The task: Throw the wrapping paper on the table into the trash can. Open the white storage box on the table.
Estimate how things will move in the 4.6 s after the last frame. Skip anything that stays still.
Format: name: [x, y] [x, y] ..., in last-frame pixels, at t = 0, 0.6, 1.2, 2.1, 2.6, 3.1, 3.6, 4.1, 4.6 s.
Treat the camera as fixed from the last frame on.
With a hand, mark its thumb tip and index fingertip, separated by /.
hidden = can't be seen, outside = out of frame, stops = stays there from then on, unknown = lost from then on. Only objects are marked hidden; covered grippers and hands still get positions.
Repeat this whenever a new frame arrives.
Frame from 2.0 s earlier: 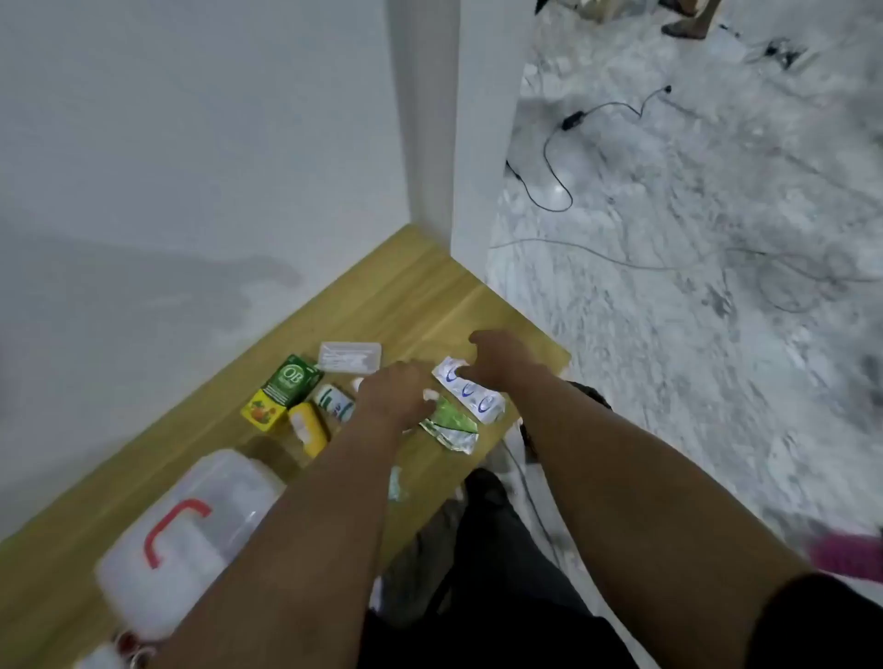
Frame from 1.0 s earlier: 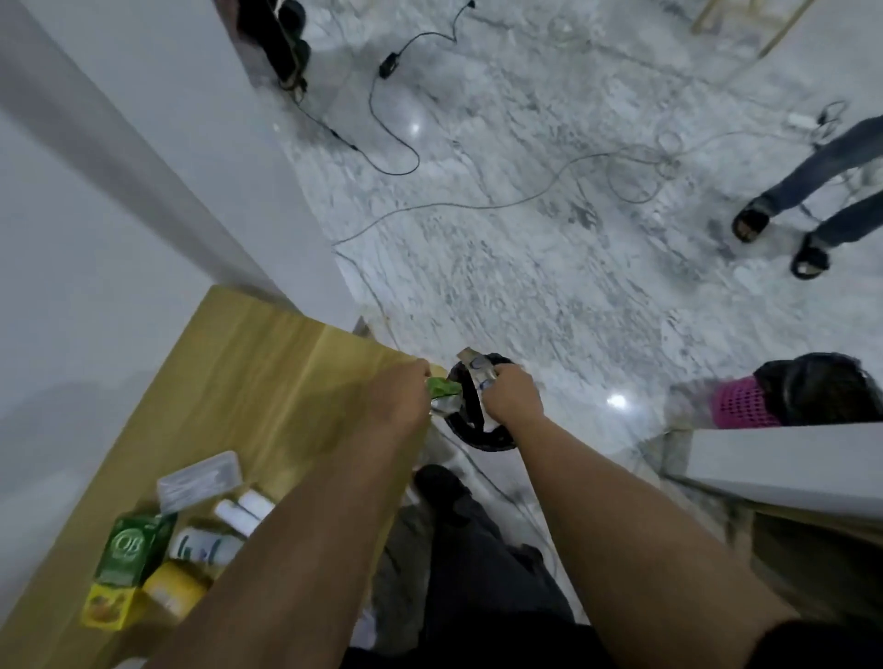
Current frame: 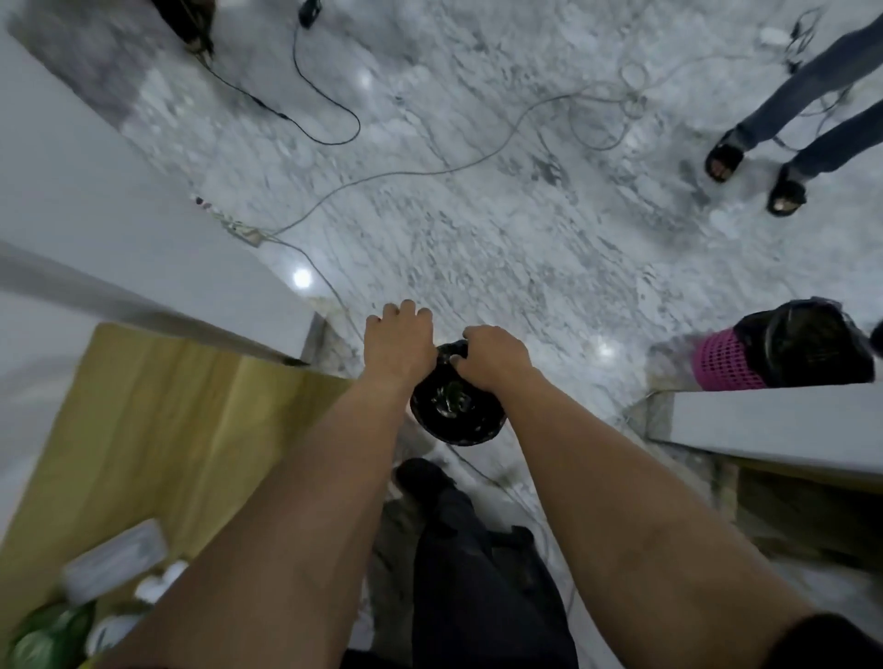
left hand: [423, 342]/[415, 321] outside outside outside outside outside outside outside outside
right hand: [456, 359]/[471, 352] [11, 619]/[40, 505] outside outside outside outside outside outside outside

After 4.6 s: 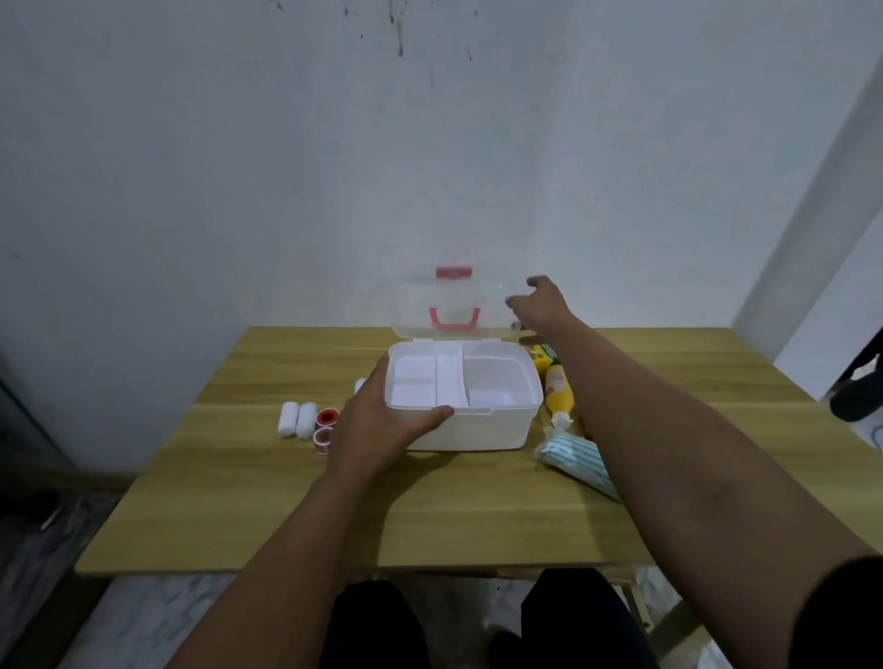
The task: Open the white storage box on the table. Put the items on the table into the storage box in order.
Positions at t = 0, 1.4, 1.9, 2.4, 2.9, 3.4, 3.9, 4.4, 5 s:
green and yellow medicine carton: [542, 356] [551, 303] [511, 363] [492, 383] [479, 398] stops
right hand: [510, 301]/[529, 284] [556, 315]/[550, 278] [521, 366]/[511, 336] [475, 378]/[473, 349] [449, 369]/[470, 343] [447, 367]/[468, 348] [442, 363]/[448, 348] [569, 307]/[565, 310] [631, 395]/[636, 369]

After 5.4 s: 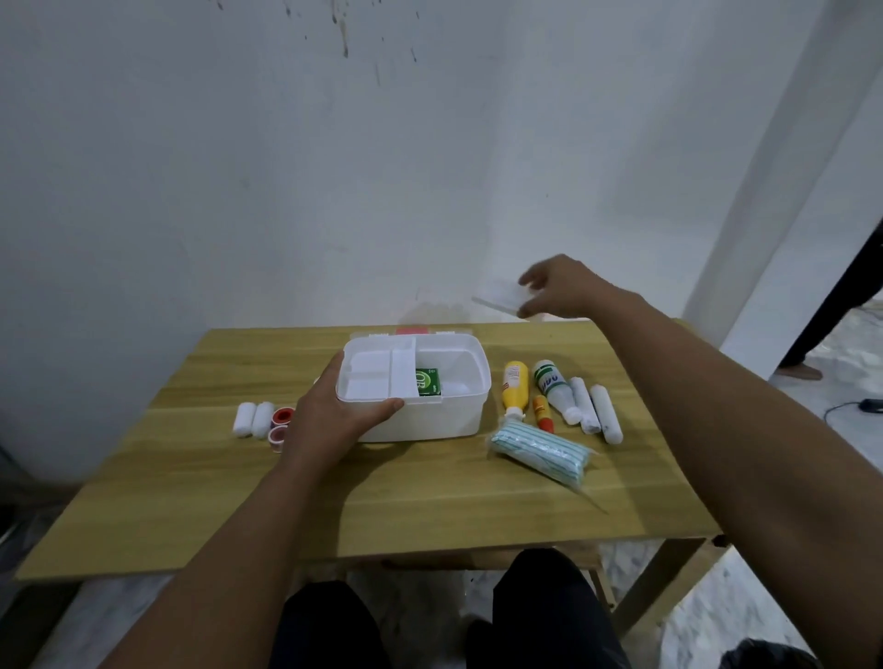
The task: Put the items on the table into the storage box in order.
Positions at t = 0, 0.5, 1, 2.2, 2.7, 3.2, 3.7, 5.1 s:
small clear plastic case: [505, 297] [436, 370] [429, 373] hidden hidden hidden hidden hidden
pack of blue face masks: [541, 451] [541, 451] [541, 451] [541, 451] [550, 502] [457, 380] [440, 397] hidden
right hand: [521, 321]/[524, 289] [453, 383]/[452, 351] [420, 352]/[419, 336] [457, 341]/[460, 335] [542, 484]/[546, 428] [486, 363]/[470, 335] [461, 391]/[441, 367] [515, 337]/[508, 334]

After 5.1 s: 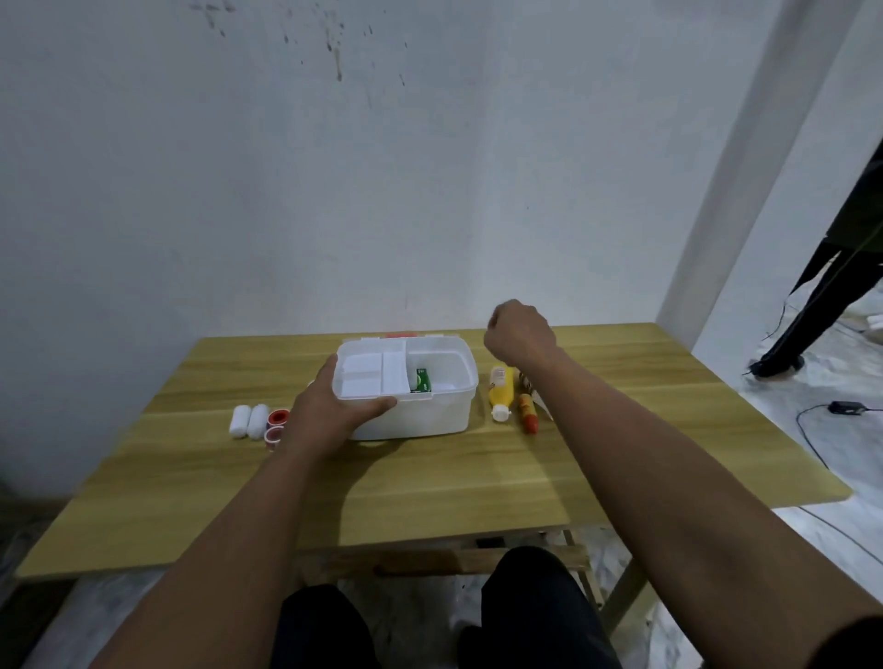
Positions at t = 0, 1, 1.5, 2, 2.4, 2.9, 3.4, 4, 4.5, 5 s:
yellow bottle with white cap: [501, 392] [476, 315] [439, 361] stops
white bottle with green label: [538, 391] [538, 391] [538, 391] [538, 391] [538, 390] [517, 374] [493, 312] [445, 369] stops
small yellow bottle with red cap: [527, 412] [527, 412] [527, 412] [527, 412] [527, 412] [527, 412] [527, 412] [527, 412] [527, 412] [503, 423]
right hand: [500, 337]/[494, 335] [494, 300]/[491, 292] [450, 334]/[442, 326] [473, 317]/[472, 308] [550, 407]/[550, 388] [528, 375]/[533, 369] [503, 291]/[507, 273] [445, 355]/[440, 336] [475, 328]/[469, 330] [505, 435]/[516, 423]

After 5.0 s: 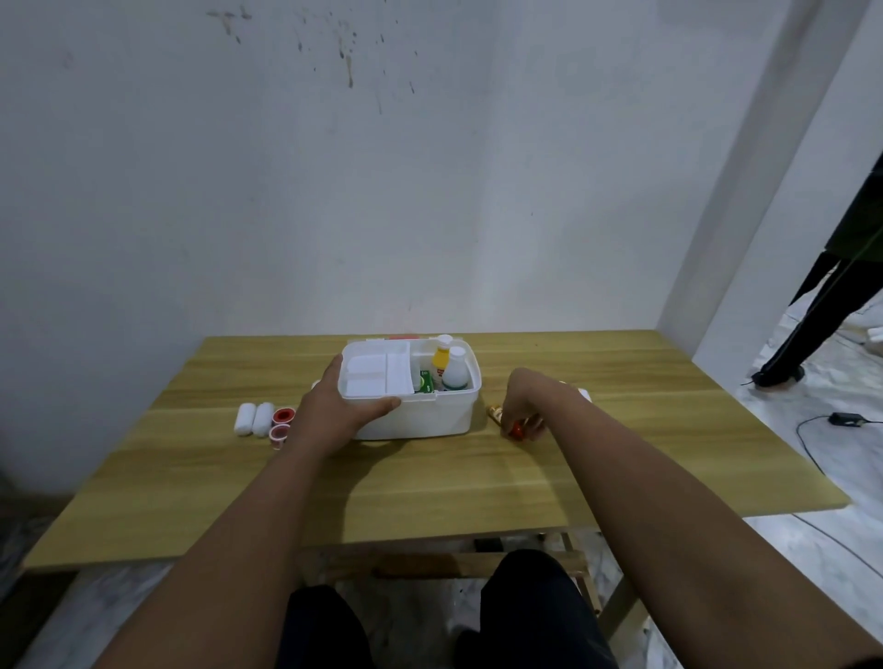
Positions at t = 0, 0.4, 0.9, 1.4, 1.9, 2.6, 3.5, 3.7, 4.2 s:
small yellow bottle with red cap: [506, 422] [487, 320] [435, 378] [432, 383] stops
pair of long white gauze rolls: [581, 395] [581, 395] [581, 395] [581, 395] [581, 395] [521, 356] [451, 343] [443, 351] [450, 348]
right hand: [507, 437]/[518, 426] [492, 327]/[505, 322] [446, 370]/[441, 358] [437, 371]/[434, 366] [550, 383]/[565, 386] [501, 347]/[518, 346] [436, 353]/[457, 335] [431, 361]/[451, 350] [442, 348]/[442, 329]

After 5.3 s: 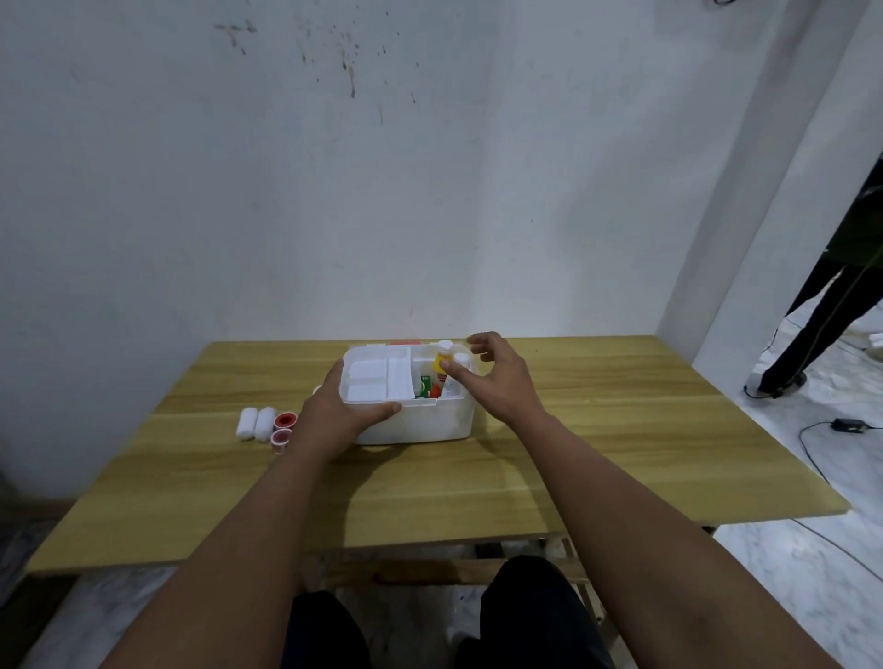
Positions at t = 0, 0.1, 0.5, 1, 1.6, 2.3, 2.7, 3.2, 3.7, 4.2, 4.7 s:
pair of short white gauze rolls: [255, 423] [255, 423] [255, 423] [257, 420] [252, 409] [372, 366] [365, 366] stops
long white gauze roll: hidden hidden hidden [317, 411] [317, 411] [317, 411] [317, 411] [320, 397] [378, 330] [397, 372] [398, 376]
left hand: [399, 403]/[358, 356] [398, 403]/[358, 356] [373, 389]/[336, 352] [265, 414]/[247, 405] [262, 420]/[244, 400] [362, 368]/[366, 362] [302, 376]/[306, 367] [327, 392]/[311, 386] [385, 325]/[371, 317] [382, 353]/[380, 358] [293, 422]/[282, 391]
right hand: [443, 365]/[467, 342] [435, 381]/[474, 337] [440, 403]/[454, 352] [431, 405]/[464, 343] [439, 403]/[460, 351] [432, 404]/[467, 346] [429, 408]/[463, 348] [431, 405]/[465, 345] [430, 403]/[464, 345] [432, 405]/[465, 346] [438, 408]/[460, 356]

